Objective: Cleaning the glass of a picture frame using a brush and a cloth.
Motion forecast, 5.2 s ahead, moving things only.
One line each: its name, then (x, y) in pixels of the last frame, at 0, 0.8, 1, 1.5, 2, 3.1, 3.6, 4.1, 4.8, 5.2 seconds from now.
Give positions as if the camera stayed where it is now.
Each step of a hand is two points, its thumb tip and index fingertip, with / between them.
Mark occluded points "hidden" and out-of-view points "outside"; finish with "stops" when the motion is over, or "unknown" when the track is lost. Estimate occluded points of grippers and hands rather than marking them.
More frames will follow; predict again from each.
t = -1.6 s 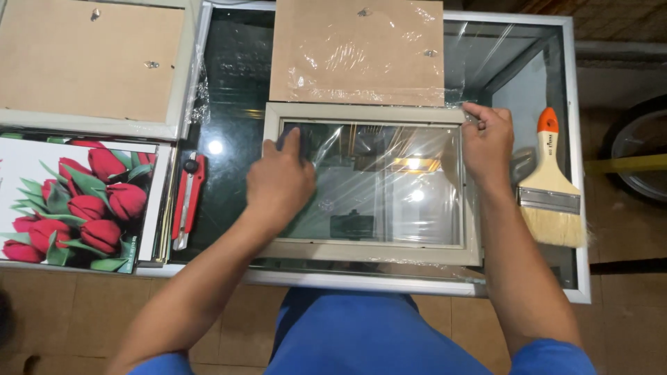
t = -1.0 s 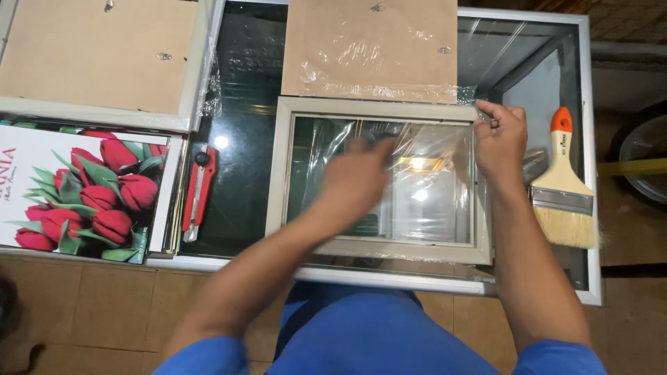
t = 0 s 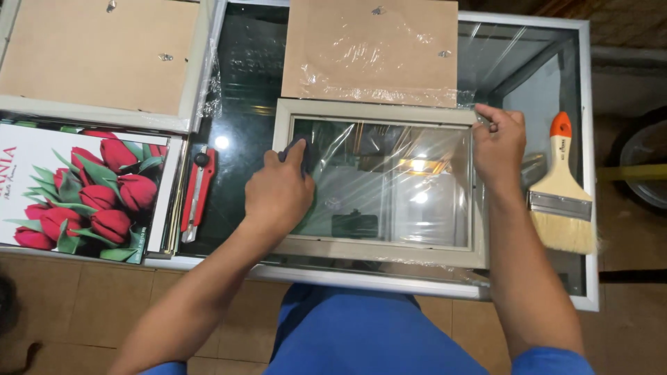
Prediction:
dark blue cloth: (298, 149) (303, 172) (372, 161) (330, 162) (462, 158) (307, 134) (462, 130) (454, 210) (440, 208) (318, 197)
left hand: (300, 178)/(299, 144) (301, 200)/(292, 163) (369, 198)/(366, 155) (328, 194)/(323, 155) (464, 184)/(462, 158) (310, 165)/(299, 132) (466, 160)/(459, 137) (425, 226)/(449, 212) (442, 197)/(443, 211) (304, 191)/(321, 207)

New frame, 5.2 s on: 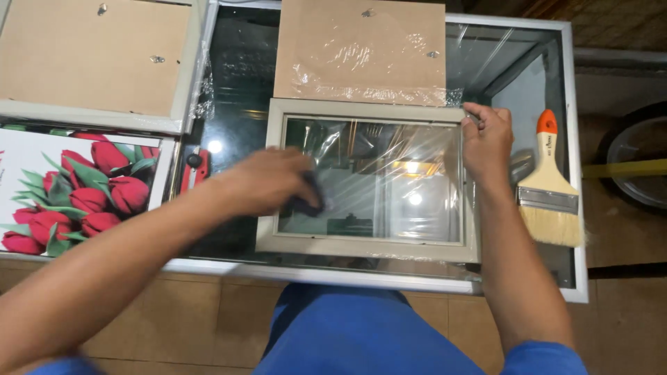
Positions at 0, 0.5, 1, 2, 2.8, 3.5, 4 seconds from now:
dark blue cloth: (310, 195) (460, 189) (326, 172) (384, 135) (351, 124) (311, 134) (453, 170)
left hand: (295, 189)/(313, 205) (457, 184)/(457, 198) (303, 175)/(327, 179) (371, 155)/(387, 138) (366, 160)/(348, 128) (306, 158)/(301, 131) (440, 188)/(448, 176)

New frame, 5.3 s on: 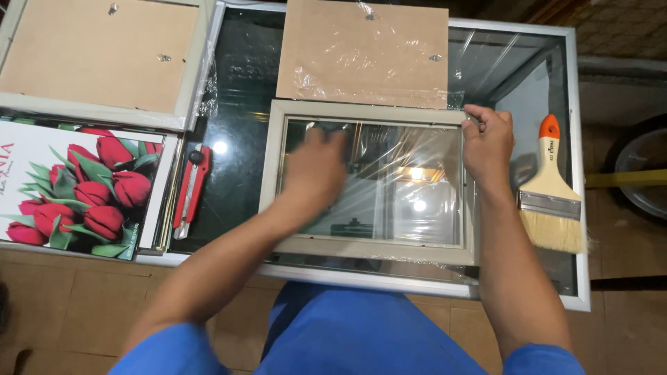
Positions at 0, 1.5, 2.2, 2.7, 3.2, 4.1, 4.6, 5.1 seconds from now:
dark blue cloth: (336, 141) (451, 169) (326, 194) (419, 170) (327, 123) (317, 128) (301, 166) (313, 195)
left hand: (334, 163)/(340, 138) (437, 183)/(448, 176) (307, 197)/(326, 202) (401, 178)/(423, 166) (330, 148)/(322, 139) (298, 136)/(299, 130) (282, 169)/(280, 172) (302, 190)/(298, 184)

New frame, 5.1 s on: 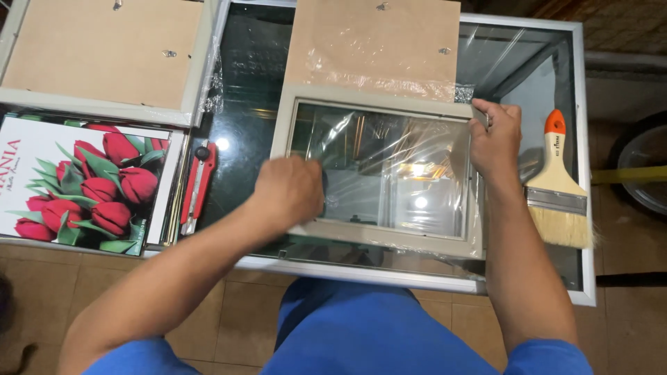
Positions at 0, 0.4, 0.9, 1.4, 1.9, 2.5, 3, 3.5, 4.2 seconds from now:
dark blue cloth: (319, 190) (340, 178) (457, 146) (322, 140) (423, 139) (319, 117) (374, 198) (314, 194) (426, 145)
left hand: (307, 185)/(304, 179) (352, 177)/(344, 157) (298, 86)/(290, 74) (300, 99)/(296, 94) (309, 100)/(304, 96) (307, 99)/(304, 98) (314, 94)/(305, 96) (307, 90)/(301, 98) (317, 98)/(304, 97)
right hand: (472, 122)/(473, 103) (465, 117)/(476, 90) (451, 137)/(460, 111) (308, 159)/(312, 135) (419, 155)/(429, 132) (321, 132)/(316, 114) (382, 212)/(365, 201) (322, 208)/(308, 200) (424, 143)/(425, 129)

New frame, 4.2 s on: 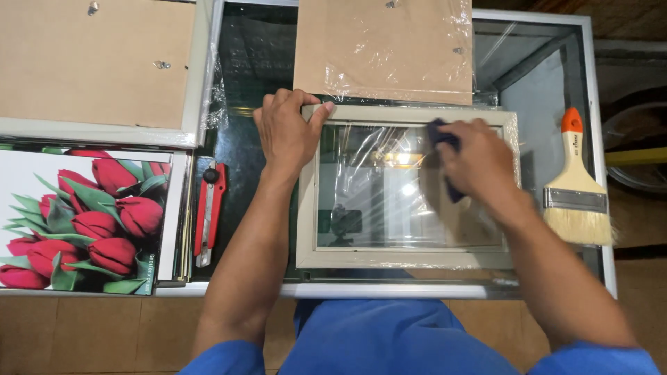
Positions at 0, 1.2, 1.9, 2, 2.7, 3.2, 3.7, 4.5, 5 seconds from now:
dark blue cloth: (444, 151) (440, 183) (334, 157) (337, 184) (448, 176) (457, 208) (437, 196) (435, 182) (383, 145)
right hand: (443, 149)/(442, 134) (437, 202)/(444, 168) (341, 177)/(326, 150) (356, 207)/(335, 187) (444, 187)/(448, 158) (448, 233)/(467, 213) (436, 219)/(436, 180) (429, 206)/(436, 161) (383, 155)/(391, 129)

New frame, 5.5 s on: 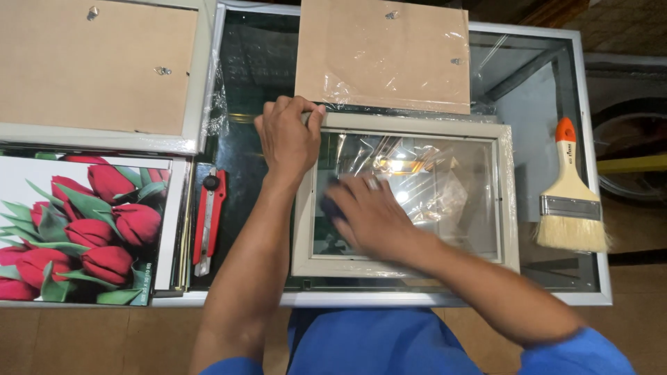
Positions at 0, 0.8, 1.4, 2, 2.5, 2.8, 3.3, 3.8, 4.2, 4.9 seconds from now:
dark blue cloth: (333, 201) (350, 161) (337, 202) (392, 209) (447, 220) (469, 227) (338, 212) (426, 195) (399, 180) (327, 152)
right hand: (340, 222)/(329, 190) (351, 179)/(344, 149) (346, 226)/(327, 206) (375, 244)/(379, 204) (426, 244)/(434, 233) (454, 248)/(459, 225) (342, 237)/(330, 205) (422, 226)/(420, 185) (393, 210)/(389, 179) (331, 169)/(327, 135)

